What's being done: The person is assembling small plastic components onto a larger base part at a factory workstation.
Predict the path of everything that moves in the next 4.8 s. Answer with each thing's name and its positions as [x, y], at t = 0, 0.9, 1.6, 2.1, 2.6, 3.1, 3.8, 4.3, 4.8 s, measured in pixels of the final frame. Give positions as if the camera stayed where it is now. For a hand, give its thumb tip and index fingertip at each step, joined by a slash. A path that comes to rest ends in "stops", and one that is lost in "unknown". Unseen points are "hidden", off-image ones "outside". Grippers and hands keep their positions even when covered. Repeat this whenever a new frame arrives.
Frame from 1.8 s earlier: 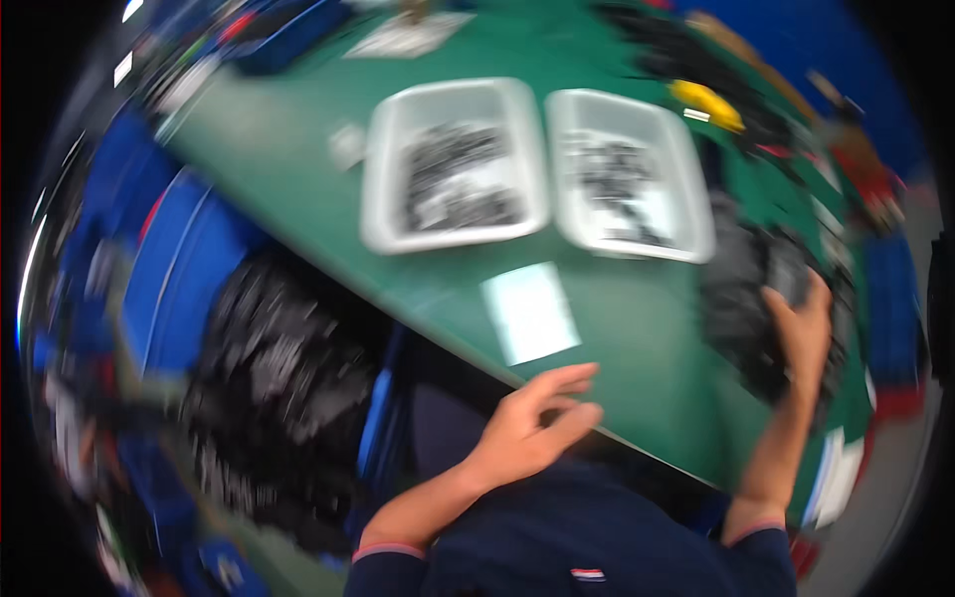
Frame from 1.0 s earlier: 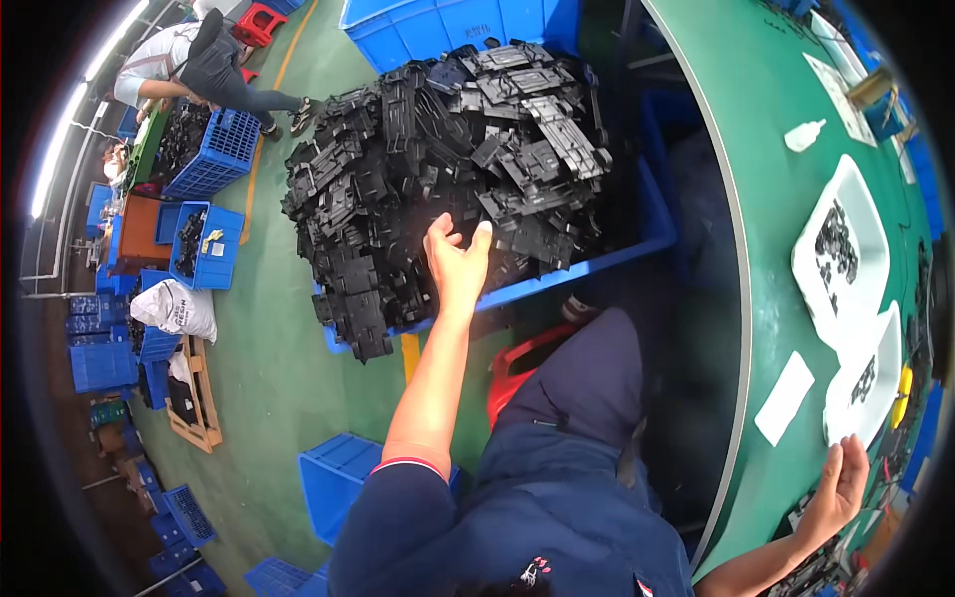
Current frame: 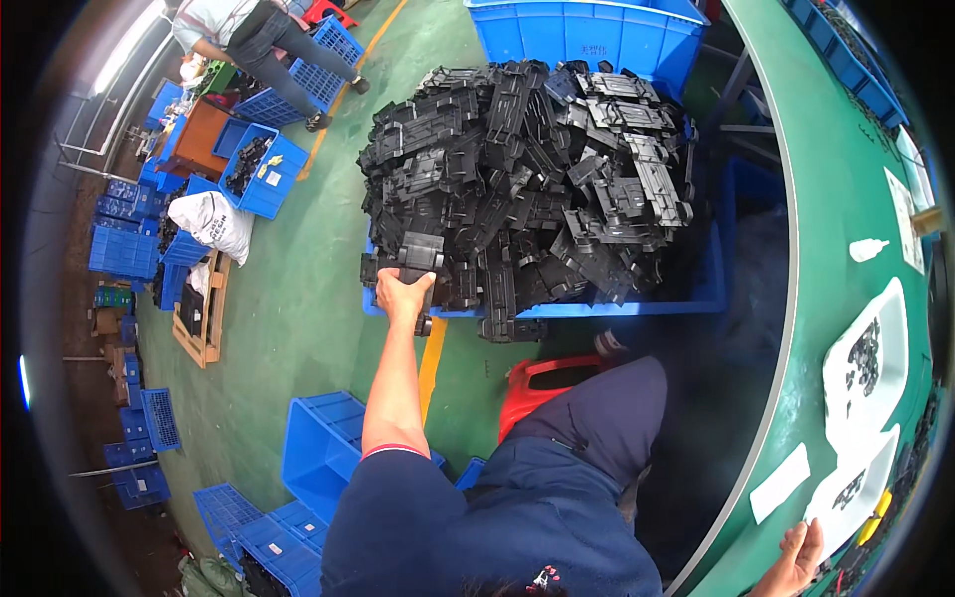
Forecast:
black plastic toy car chassis: [415, 272] [694, 375] [800, 522] [752, 541] [785, 478] [785, 466] [777, 458] [768, 477] [766, 492]
small black plastic tab: hidden hidden hidden hidden hidden hidden hidden [844, 506] [807, 513]
left hand: [430, 277]/[396, 273] [681, 344]/[685, 328] [746, 509]/[760, 476] [754, 474]/[760, 477] [767, 451]/[773, 443] [768, 441]/[771, 436] [746, 424]/[752, 416] [741, 457]/[745, 450] [745, 485]/[750, 480]
right hand: [803, 525]/[813, 517] [761, 518]/[783, 500] [782, 525]/[784, 518] [737, 516]/[753, 515] [809, 534]/[821, 524] [785, 512]/[795, 505] [830, 495]/[836, 489] [843, 509]/[843, 508] [803, 518]/[808, 511]

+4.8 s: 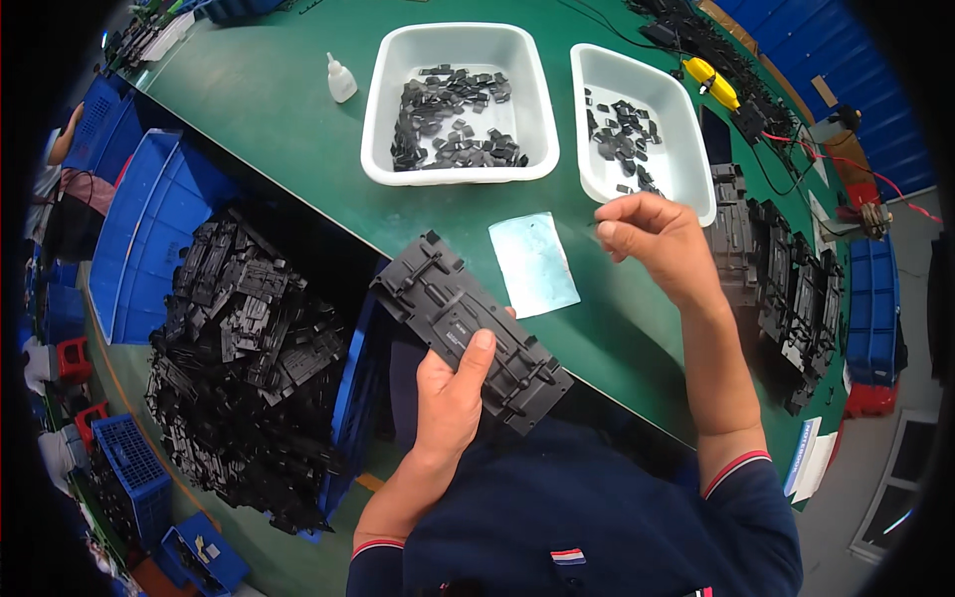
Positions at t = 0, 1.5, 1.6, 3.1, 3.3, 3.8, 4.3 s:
black plastic toy car chassis: [472, 330] [485, 321] [483, 320] [443, 319] [445, 321] [441, 310] [448, 324]
small black plastic tab: [600, 221] [584, 280] [586, 286] [567, 335] [566, 336] hidden hidden
left hand: [484, 333]/[498, 313] [503, 320]/[512, 298] [499, 317]/[509, 294] [481, 340]/[492, 298] [484, 348]/[488, 297] [455, 322]/[464, 288] [460, 332]/[469, 306]
right hand: [603, 229]/[599, 218] [597, 287]/[588, 284] [598, 293]/[589, 292] [582, 348]/[569, 340] [584, 349]/[571, 337] [582, 326]/[574, 309] [607, 155]/[608, 142]

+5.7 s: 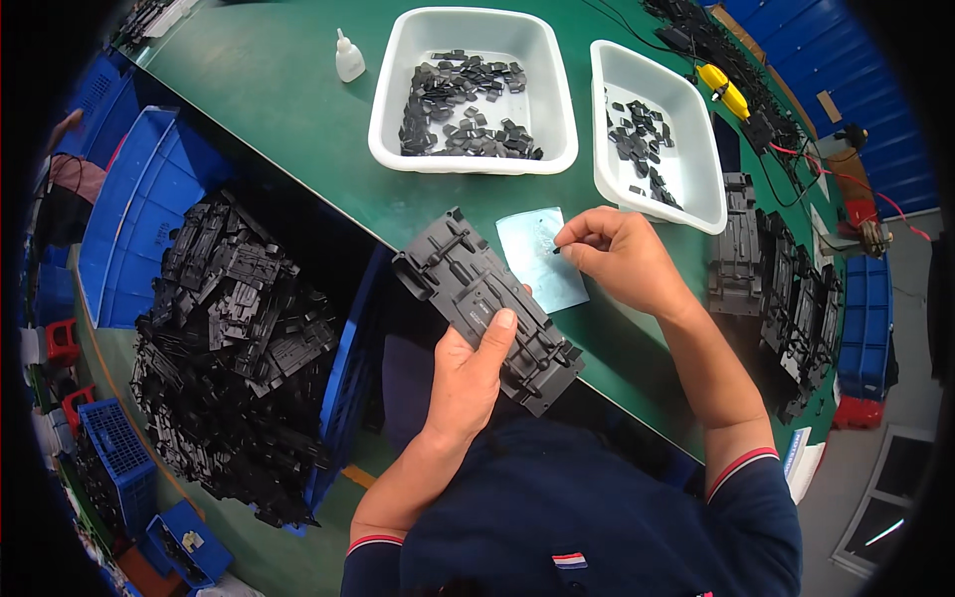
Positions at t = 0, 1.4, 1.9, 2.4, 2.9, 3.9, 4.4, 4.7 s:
black plastic toy car chassis: [486, 309] [474, 303] [455, 282] [458, 275] [463, 272] [378, 309] [334, 327] [322, 318]
small white glue bottle: [348, 58] [348, 58] [348, 58] [348, 58] [348, 58] [348, 58] [359, 61] [387, 56]
small black plastic tab: [558, 249] [597, 272] [591, 360] [566, 358] [563, 359] hidden hidden hidden
left hand: [506, 311]/[515, 289] [494, 302]/[505, 279] [494, 284]/[490, 239] [509, 285]/[504, 236] [520, 294]/[512, 245] [404, 315]/[393, 279] [354, 328]/[345, 298] [336, 319]/[329, 294]
right hand: [572, 251]/[565, 244] [612, 275]/[612, 267] [590, 365]/[595, 371] [580, 367]/[575, 364] [580, 371]/[570, 365] [452, 162]/[469, 112] [349, 69]/[392, 50] [370, 69]/[401, 55]

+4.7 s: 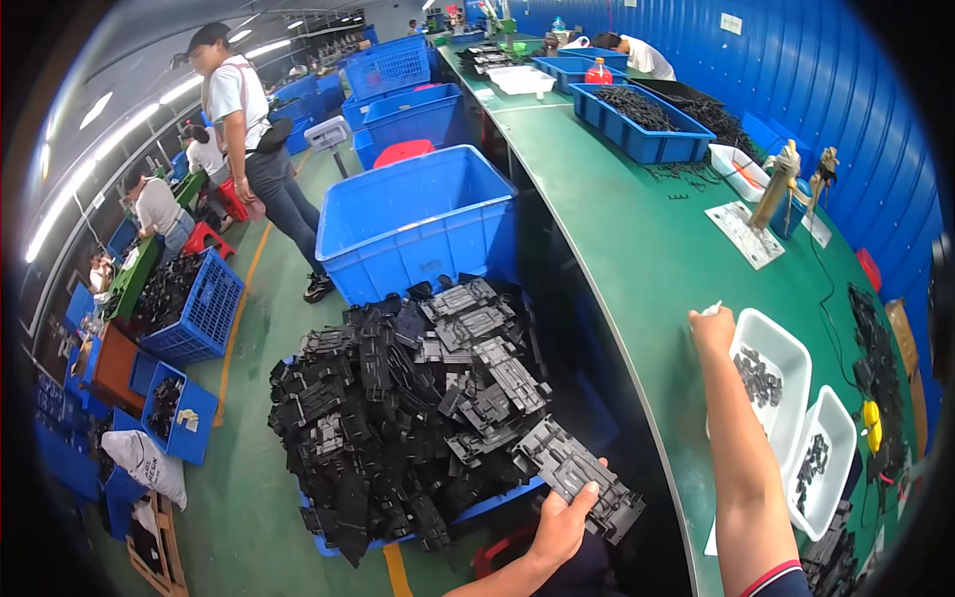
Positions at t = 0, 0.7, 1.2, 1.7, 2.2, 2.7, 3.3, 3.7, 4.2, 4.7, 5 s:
black plastic toy car chassis: [579, 478] [600, 503] [657, 537] [661, 535] [658, 533] [656, 533] [655, 533] [655, 534] [650, 531] [607, 514] [575, 508]
small white glue bottle: [707, 316] [776, 393] [757, 538] [746, 538] [749, 538] [751, 537] [753, 535] [751, 537] [804, 510] [749, 323] [702, 293]
left hand: [593, 487]/[594, 466] [616, 518]/[624, 497] [664, 553]/[676, 534] [669, 550]/[678, 532] [664, 549]/[676, 530] [663, 548]/[674, 528] [662, 548]/[675, 530] [662, 549]/[673, 531] [659, 546]/[669, 526] [619, 530]/[629, 507] [585, 522]/[592, 501]
right hand: [690, 315]/[710, 315] [758, 401]/[760, 380] [743, 547]/[754, 528] [736, 544]/[749, 535] [739, 544]/[753, 533] [740, 543]/[754, 533] [743, 541]/[752, 535] [743, 540]/[753, 534] [812, 509]/[797, 494] [740, 330]/[738, 319] [691, 298]/[701, 297]

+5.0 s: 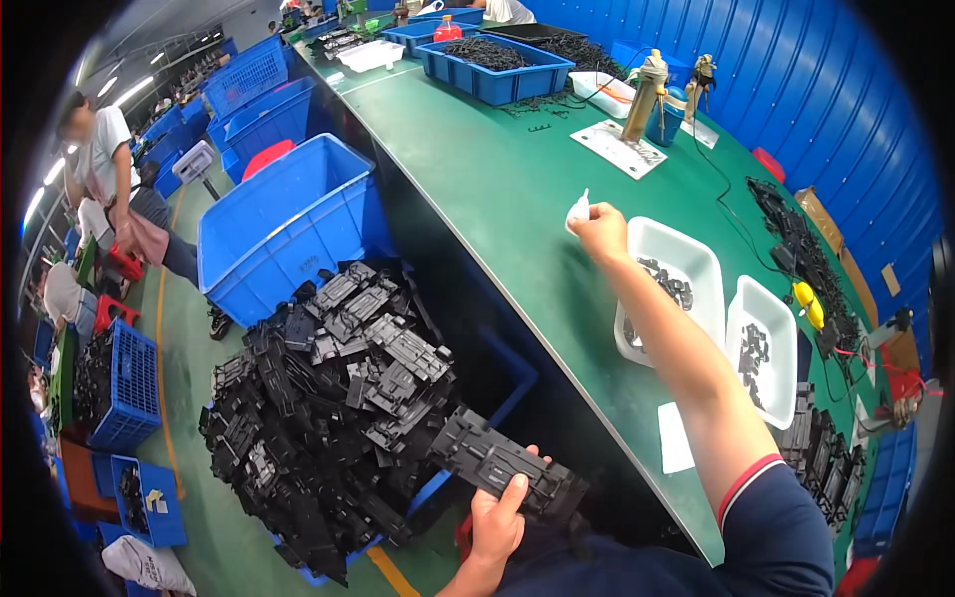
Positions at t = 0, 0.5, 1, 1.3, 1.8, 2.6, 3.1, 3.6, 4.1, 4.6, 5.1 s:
black plastic toy car chassis: [507, 466] [496, 463] [539, 466] [548, 469] [550, 472] [553, 470] [555, 468] [618, 470] [630, 469] stops
small black plastic tab: hidden hidden hidden hidden hidden hidden hidden [705, 404] [681, 419] [679, 417] [701, 427]
left hand: [522, 478]/[522, 453] [509, 474]/[507, 448] [549, 475]/[550, 449] [559, 478]/[559, 453] [569, 479]/[571, 454] unknown
right hand: [569, 221]/[581, 218] [569, 220]/[580, 220] [682, 301]/[677, 296] [668, 312]/[670, 304] [677, 310]/[674, 306] [656, 318]/[652, 309] [650, 309]/[649, 305] [712, 406]/[709, 399] [688, 424]/[684, 415] [687, 419]/[683, 411] [709, 435]/[712, 430]

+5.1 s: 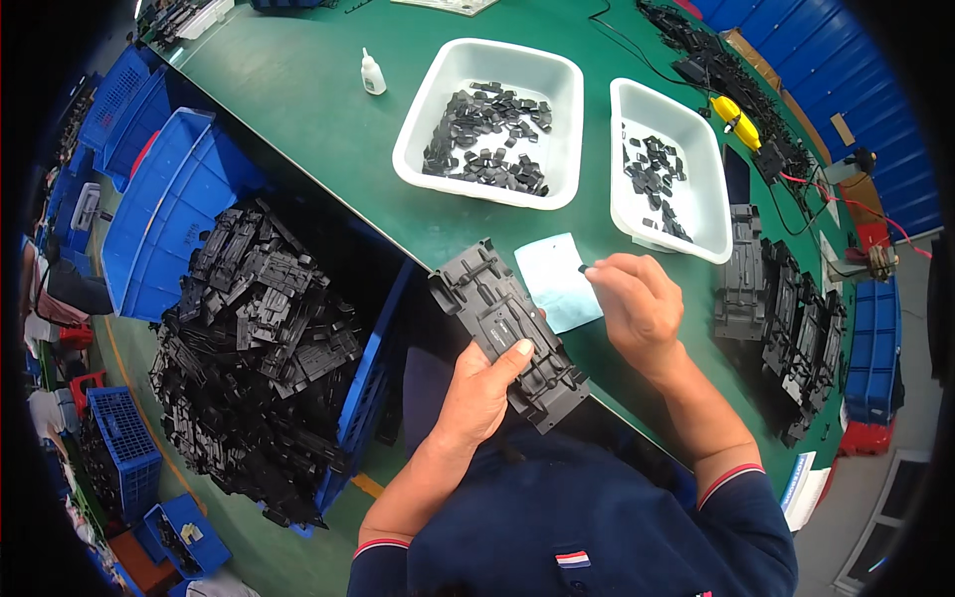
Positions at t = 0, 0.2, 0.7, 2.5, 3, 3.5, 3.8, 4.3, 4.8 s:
black plastic toy car chassis: [509, 333] [506, 334] [528, 339] [540, 341] [496, 349] [491, 346] [487, 344] [501, 345] [511, 339]
small black plastic tab: [583, 269] [595, 284] [591, 317] [574, 308] hidden hidden hidden hidden hidden
small black plastic tab: hidden hidden hidden hidden hidden hidden hidden [580, 232] [565, 261]
left hand: [527, 343]/[531, 314] [527, 346]/[532, 316] [561, 374]/[573, 341] [571, 383]/[569, 390] [521, 371]/[529, 339] [520, 371]/[529, 341] [514, 369]/[523, 338] [528, 368]/[535, 336] [533, 353]/[536, 321]
right hand: [601, 278]/[596, 270] [608, 292]/[604, 288] [597, 323]/[599, 320] [593, 326]/[589, 311] [597, 259]/[596, 247] [540, 146]/[538, 144] [538, 147]/[542, 149] [588, 232]/[585, 221] [574, 262]/[569, 254]

